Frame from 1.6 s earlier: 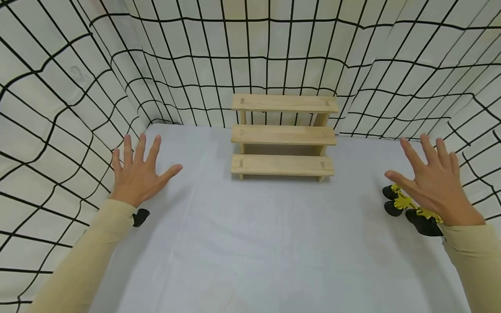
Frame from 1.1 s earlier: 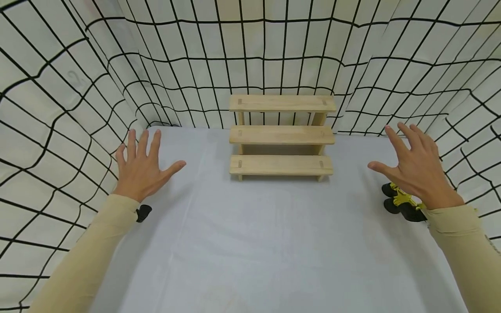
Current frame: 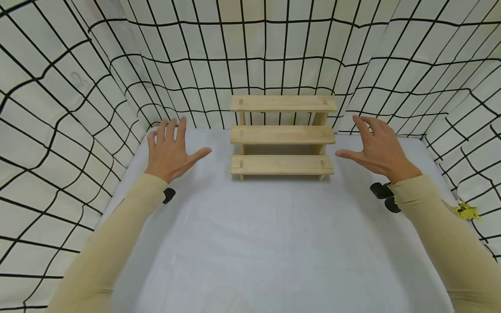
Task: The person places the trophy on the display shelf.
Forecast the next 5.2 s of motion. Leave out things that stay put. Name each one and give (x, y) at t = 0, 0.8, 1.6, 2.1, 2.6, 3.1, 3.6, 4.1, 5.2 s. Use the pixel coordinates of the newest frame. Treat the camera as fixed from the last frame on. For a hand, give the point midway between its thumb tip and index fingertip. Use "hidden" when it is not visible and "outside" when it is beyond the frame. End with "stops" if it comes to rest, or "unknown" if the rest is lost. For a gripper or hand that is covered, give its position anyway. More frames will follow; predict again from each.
three-tier wooden display shelf: (283, 136) (283, 136) (283, 136) (282, 136) (282, 136) (282, 136) (282, 139) (281, 142) (283, 157)
left hand: (188, 134) (215, 130) (230, 130) (241, 137) (240, 140) (239, 142) (239, 144) (237, 148) (236, 161)
right hand: (335, 136) (317, 131) (305, 134) (305, 138) (305, 138) (304, 140) (305, 143) (305, 148) (308, 162)

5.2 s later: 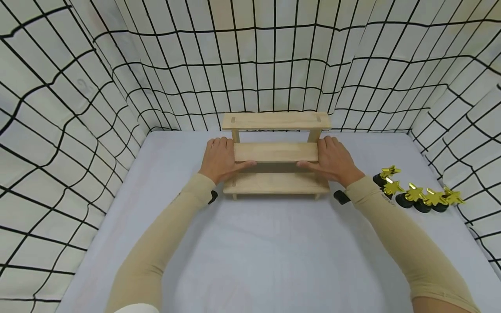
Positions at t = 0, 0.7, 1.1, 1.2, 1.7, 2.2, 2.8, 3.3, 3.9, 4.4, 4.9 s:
three-tier wooden display shelf: (276, 153) (277, 165) (277, 171) stops
left hand: (233, 159) (231, 172) (231, 178) stops
right hand: (301, 157) (304, 172) (304, 176) (305, 177) (305, 175) (326, 161) (384, 154) (432, 158) (454, 174) (453, 182) (448, 188)

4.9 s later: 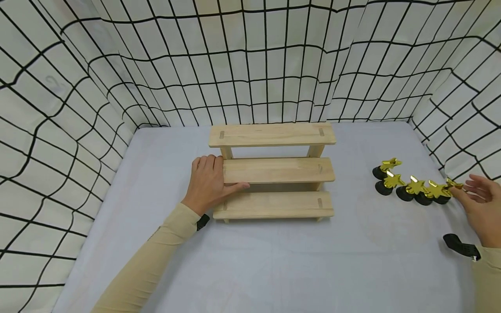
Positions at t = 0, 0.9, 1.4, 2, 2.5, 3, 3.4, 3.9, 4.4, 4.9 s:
gold star trophy with black base: (449, 192) (451, 193) (450, 193) (451, 193) (452, 193) (455, 192) (459, 190) (466, 186) (464, 177) (449, 168)
right hand: (451, 180) (435, 189) (434, 192) (433, 194) (435, 194) (441, 194) (446, 191) (454, 185) (451, 175) (438, 166)

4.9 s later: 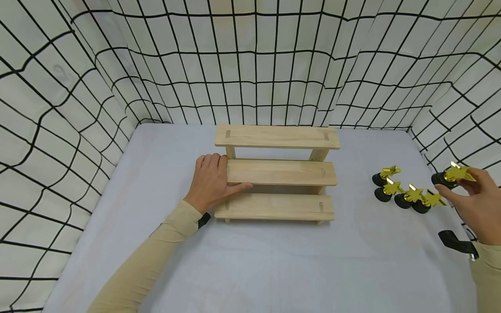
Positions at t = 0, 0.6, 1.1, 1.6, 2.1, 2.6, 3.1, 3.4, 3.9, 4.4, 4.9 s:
gold star trophy with black base: (452, 177) (422, 168) (401, 166) (386, 168) (373, 171) (363, 175) (350, 180) (341, 183) (325, 189) (308, 195) (292, 202)
right hand: (437, 175) (407, 170) (387, 171) (371, 173) (359, 176) (348, 181) (335, 186) (327, 188) (313, 194) (295, 200) (280, 206)

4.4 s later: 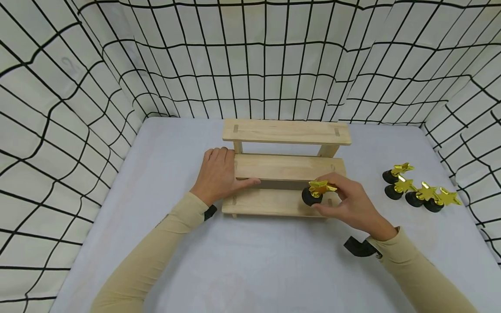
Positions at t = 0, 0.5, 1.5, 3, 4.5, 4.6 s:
gold star trophy with black base: (317, 192) (301, 199) (271, 203) (254, 203) (250, 199) (251, 199)
right hand: (304, 198) (288, 203) (260, 206) (244, 204) stops

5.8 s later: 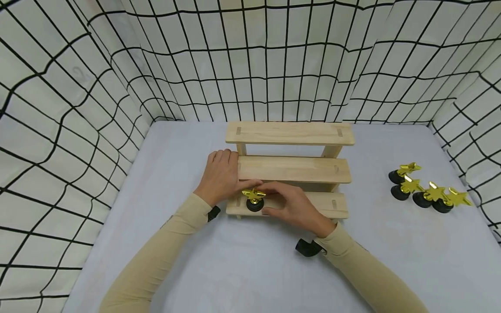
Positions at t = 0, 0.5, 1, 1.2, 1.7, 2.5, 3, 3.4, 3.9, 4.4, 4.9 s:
right hand: (251, 200) (267, 200) (293, 188) (307, 182) (336, 172) (385, 162) (415, 162) (434, 164) (451, 167) (469, 174) (463, 184)

